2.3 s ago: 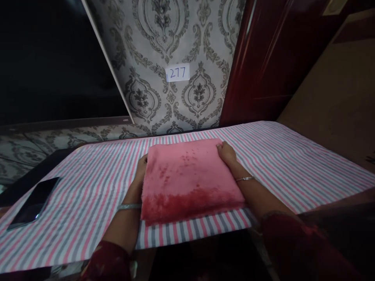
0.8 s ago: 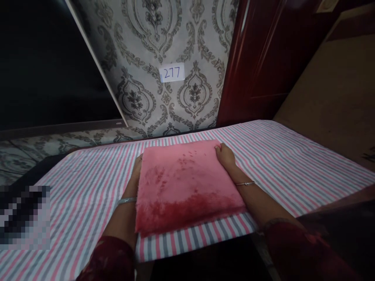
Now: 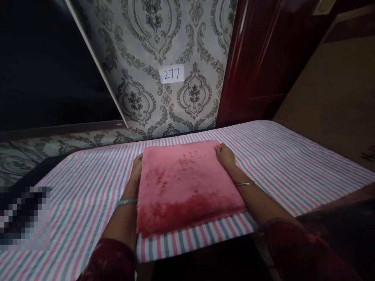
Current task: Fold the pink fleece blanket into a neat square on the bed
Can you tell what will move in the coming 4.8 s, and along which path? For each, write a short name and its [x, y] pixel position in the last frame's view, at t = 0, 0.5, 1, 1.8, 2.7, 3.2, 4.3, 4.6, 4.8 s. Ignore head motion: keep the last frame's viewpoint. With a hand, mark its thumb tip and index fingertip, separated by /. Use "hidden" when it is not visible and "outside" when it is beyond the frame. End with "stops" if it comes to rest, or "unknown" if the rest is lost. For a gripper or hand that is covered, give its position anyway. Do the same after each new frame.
pink fleece blanket: [186, 184] [187, 183] [186, 184] [187, 183] [187, 184] [190, 183] [194, 183] stops
right hand: [217, 147]/[217, 149] [217, 147]/[218, 148] [217, 147]/[218, 149] [216, 147]/[217, 148] [216, 147]/[217, 148] [225, 159]/[223, 154] [238, 179]/[231, 168] [239, 203]/[236, 181] [240, 204]/[237, 182]

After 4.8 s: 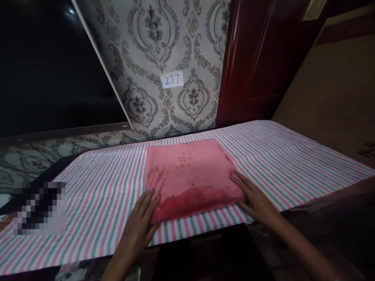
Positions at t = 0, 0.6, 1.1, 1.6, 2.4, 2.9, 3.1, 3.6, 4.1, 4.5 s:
pink fleece blanket: [192, 176] [192, 176] [191, 176] [191, 173] [192, 179] [191, 183] stops
left hand: [155, 216]/[160, 197] [163, 214]/[169, 196] [157, 214]/[170, 193] [148, 206]/[156, 190] [151, 138]/[149, 141] [154, 151]/[148, 155] [150, 153]/[148, 155] [155, 158]/[150, 158] [149, 157]/[150, 153] [150, 156]/[152, 155]
right hand: [236, 197]/[232, 177] [245, 196]/[233, 175] [244, 196]/[234, 174] [245, 182]/[235, 169] [217, 137]/[218, 137] [214, 151]/[214, 145] [215, 148]/[213, 148] [214, 142]/[214, 147] [210, 149]/[211, 147] [214, 149]/[212, 147]

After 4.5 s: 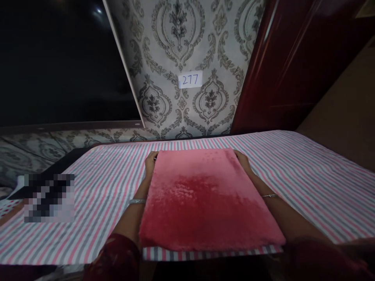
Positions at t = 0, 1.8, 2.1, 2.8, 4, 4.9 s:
left hand: [160, 157]/[162, 157] [164, 162]/[161, 168] unknown
right hand: [230, 157]/[227, 155] [232, 164]/[236, 166] [239, 176]/[240, 175] [250, 194]/[252, 192] [266, 206]/[267, 210] [270, 204]/[265, 204]

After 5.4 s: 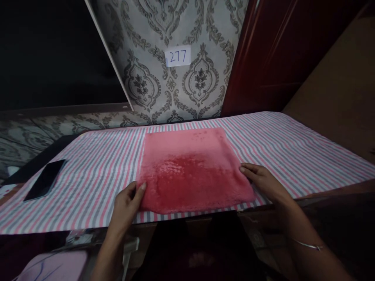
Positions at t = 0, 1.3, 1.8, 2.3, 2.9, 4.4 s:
left hand: [148, 184]/[144, 192] [146, 207]/[148, 201] [143, 208]/[146, 203] [150, 209]/[150, 205] [147, 209]/[147, 209] [169, 160]/[166, 147]
right hand: [237, 168]/[240, 176] [254, 188]/[252, 200] [257, 192]/[262, 194] [256, 193]/[261, 194] [259, 192]/[259, 194] [221, 134]/[220, 141]

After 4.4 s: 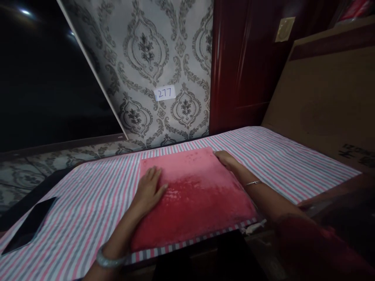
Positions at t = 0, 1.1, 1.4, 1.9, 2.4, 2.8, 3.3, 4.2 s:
pink fleece blanket: [185, 190] [185, 190] [185, 190] [185, 192] [187, 192] [166, 129] [183, 174] [184, 175]
left hand: [165, 185]/[161, 172] [173, 171]/[165, 162] [172, 171]/[165, 162] [156, 165]/[154, 163] unknown
right hand: [211, 153]/[212, 160] [197, 156]/[198, 158] [197, 156]/[198, 158] [196, 159]/[196, 157] [203, 157]/[203, 155] [215, 115]/[211, 106] [227, 197]/[218, 187] [192, 176]/[191, 164]

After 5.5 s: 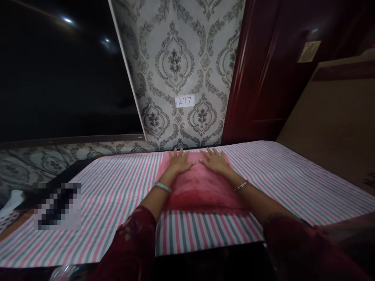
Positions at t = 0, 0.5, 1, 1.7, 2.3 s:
left hand: [195, 164]/[188, 154] [195, 168]/[189, 159] [194, 167]/[189, 158] [191, 168]/[188, 159] [196, 181]/[193, 169]
right hand: [200, 161]/[202, 153] [200, 168]/[201, 160] [200, 167]/[201, 159] [200, 167]/[201, 159] [203, 184]/[202, 172]

